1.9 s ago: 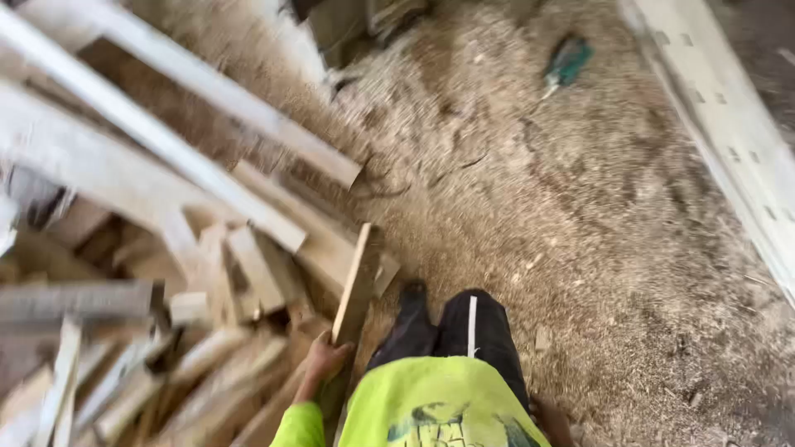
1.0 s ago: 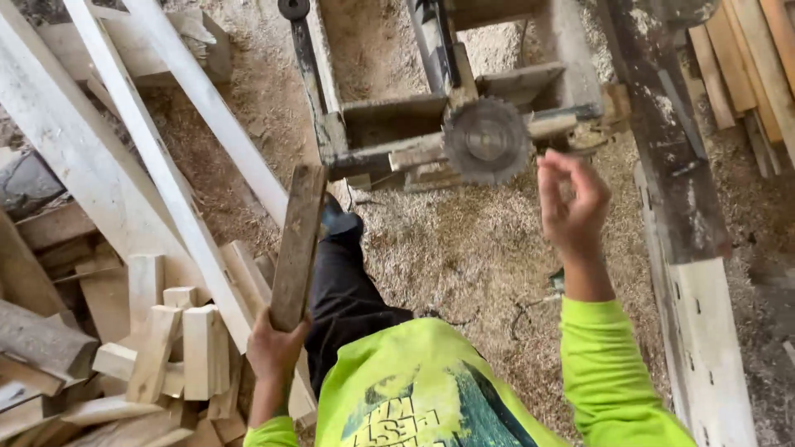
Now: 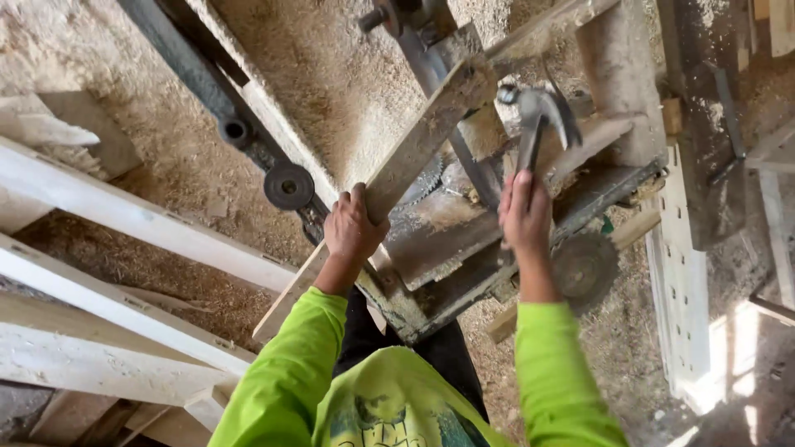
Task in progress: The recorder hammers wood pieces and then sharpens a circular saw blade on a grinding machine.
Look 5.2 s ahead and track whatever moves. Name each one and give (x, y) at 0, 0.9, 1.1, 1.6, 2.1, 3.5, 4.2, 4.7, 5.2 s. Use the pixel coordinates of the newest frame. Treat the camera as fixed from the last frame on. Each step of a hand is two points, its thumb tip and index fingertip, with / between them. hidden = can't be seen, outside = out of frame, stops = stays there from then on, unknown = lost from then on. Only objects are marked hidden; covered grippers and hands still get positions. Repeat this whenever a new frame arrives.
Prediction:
weathered wooden plank: (375, 200) (379, 199) (385, 194) (222, 227) (364, 194) (364, 190) (369, 197) (369, 184) (374, 189)
claw hammer: (528, 155) (503, 149) (492, 123) (589, 241) (595, 245) (555, 119) (585, 136) (498, 139) (557, 158)
left hand: (383, 222)/(362, 191) (384, 222)/(365, 189) (386, 219)/(369, 191) (258, 249)/(247, 245) (353, 210)/(361, 201) (382, 194)/(364, 170) (384, 200)/(373, 177) (392, 190)/(364, 147) (386, 197)/(368, 171)
right hand: (525, 171)/(507, 190) (486, 162)/(483, 155) (489, 146)/(481, 161) (581, 261)/(555, 270) (587, 262)/(560, 271) (544, 121)/(527, 143) (584, 165)/(540, 174) (502, 166)/(478, 188) (537, 170)/(504, 182)

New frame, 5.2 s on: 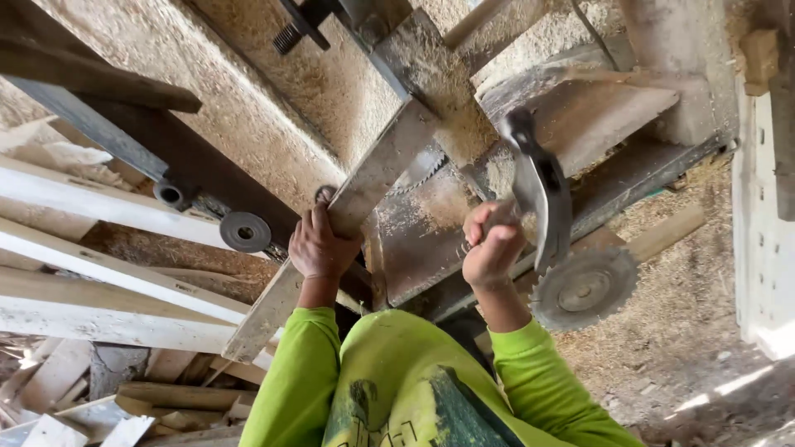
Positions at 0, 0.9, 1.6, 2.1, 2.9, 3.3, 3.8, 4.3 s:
weathered wooden plank: (337, 223) (325, 233) (237, 128) (395, 185) (403, 102) stops
claw hammer: (524, 205) (474, 239) (484, 173) (413, 157) (437, 230) (503, 312) (668, 335) (690, 172)
round metal flange washer: (245, 232) (245, 232) (253, 229) (232, 306) (160, 178) (375, 198) (500, 188) (513, 197)
left hand: (352, 229)/(326, 207) (342, 284)/(314, 243) (276, 237)/(210, 218) (243, 292)/(214, 299) (191, 191)/(143, 166) (379, 213)/(370, 174) (497, 214)/(536, 171) (446, 328)/(428, 308)
right hand: (498, 222)/(470, 221) (426, 285)/(446, 277) (431, 240)/(471, 210) (429, 195)/(415, 158) (423, 252)/(435, 251) (489, 333)/(495, 339) (659, 344)/(662, 348) (687, 170)/(700, 166)

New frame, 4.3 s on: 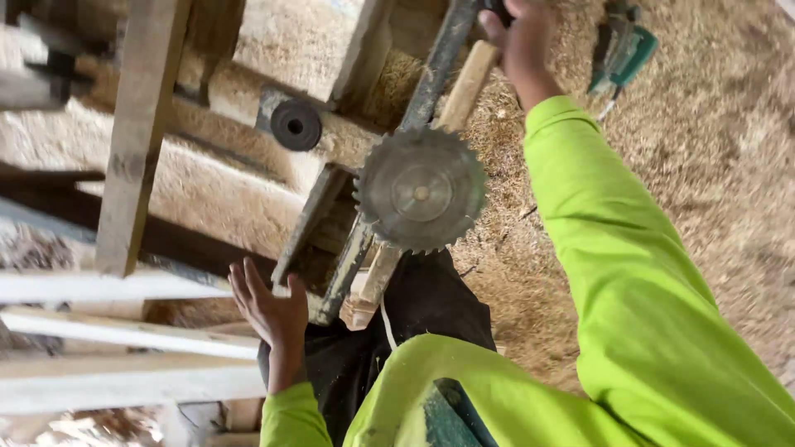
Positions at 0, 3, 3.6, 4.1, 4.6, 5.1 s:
right hand: (489, 11)/outside outside outside outside outside outside

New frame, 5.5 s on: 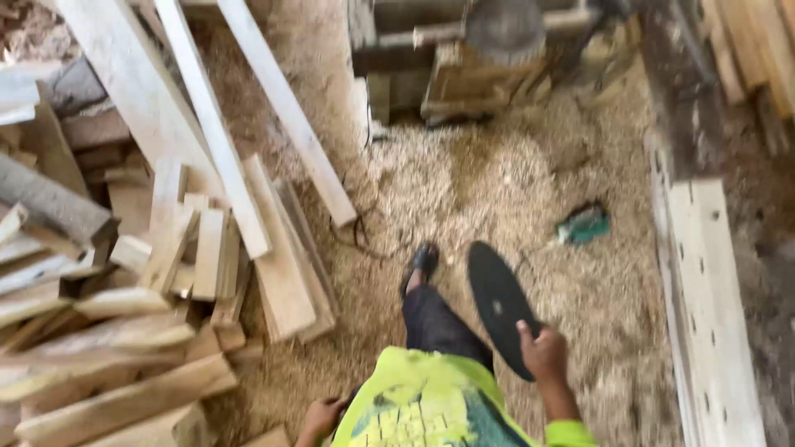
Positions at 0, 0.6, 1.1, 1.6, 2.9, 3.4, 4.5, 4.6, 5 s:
large black grinding disc: (501, 309) outside outside outside outside stops
left hand: (351, 393)/(345, 396) (319, 161)/(311, 164) outside outside outside (484, 14)/outside outside outside outside
right hand: (523, 328)/(536, 339) outside outside outside outside outside outside outside outside

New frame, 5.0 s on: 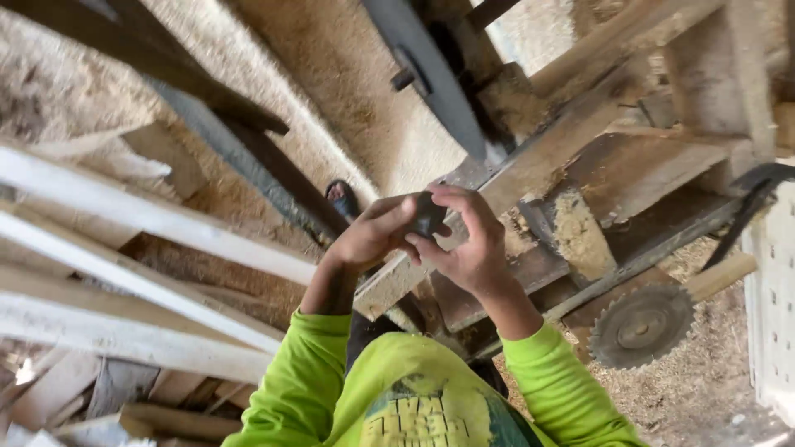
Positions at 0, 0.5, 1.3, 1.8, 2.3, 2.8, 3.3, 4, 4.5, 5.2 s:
dark metal hex nut: (426, 214) (378, 149) (388, 94) (382, 102) (387, 94) (387, 89) (394, 88) (386, 92) hidden hidden
left hand: (410, 195)/(432, 205) (396, 160)/(384, 142) (398, 103)/(385, 68) (370, 81)/(382, 86) (374, 81)/(385, 95) (370, 65)/(378, 97) (376, 78)/(368, 75) (392, 73)/(371, 70) (407, 58)/(416, 68) (398, 63)/(406, 69)
right hand: (412, 235)/(434, 199) (504, 140)/(538, 114) (511, 145)/(536, 117) (517, 149)/(548, 118) (521, 146)/(548, 117) (526, 148)/(557, 116) (520, 145)/(549, 112) (521, 145)/(549, 115) (522, 143)/(553, 111) (529, 142)/(556, 113)

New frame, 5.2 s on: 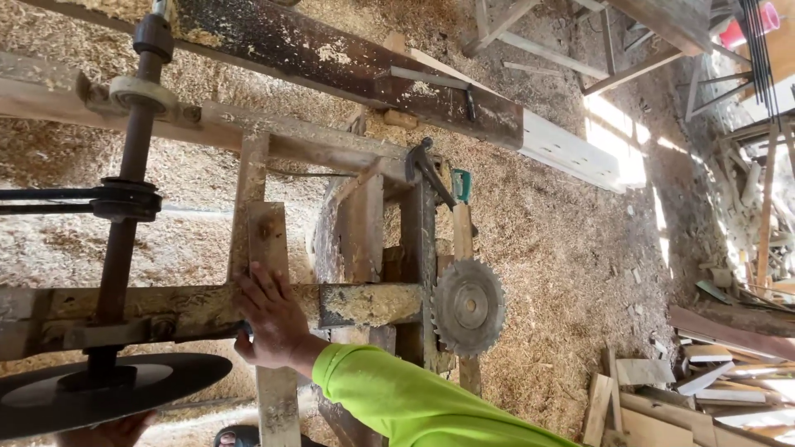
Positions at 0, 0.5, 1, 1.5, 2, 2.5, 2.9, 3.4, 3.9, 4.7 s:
weathered wooden plank: (275, 365) (275, 365) (275, 365) (275, 365) (275, 365) (275, 365) (275, 365) (273, 391) (284, 369) (388, 260)
claw hammer: (431, 173) (431, 173) (431, 173) (431, 173) (459, 186) (491, 202) (233, 432) (126, 408) (347, 441) (553, 352)
left hand: (85, 392)/(105, 381) (98, 392)/(70, 392) (71, 406)/(76, 397) (130, 384)/(83, 392) (113, 406)/(106, 399) (72, 412)/(115, 390) outside/(120, 408) outside outside (388, 328)/(338, 317)
right hand: (242, 332)/(236, 298) (243, 336)/(239, 300) (244, 333)/(232, 300) (337, 232)/(335, 212) unknown

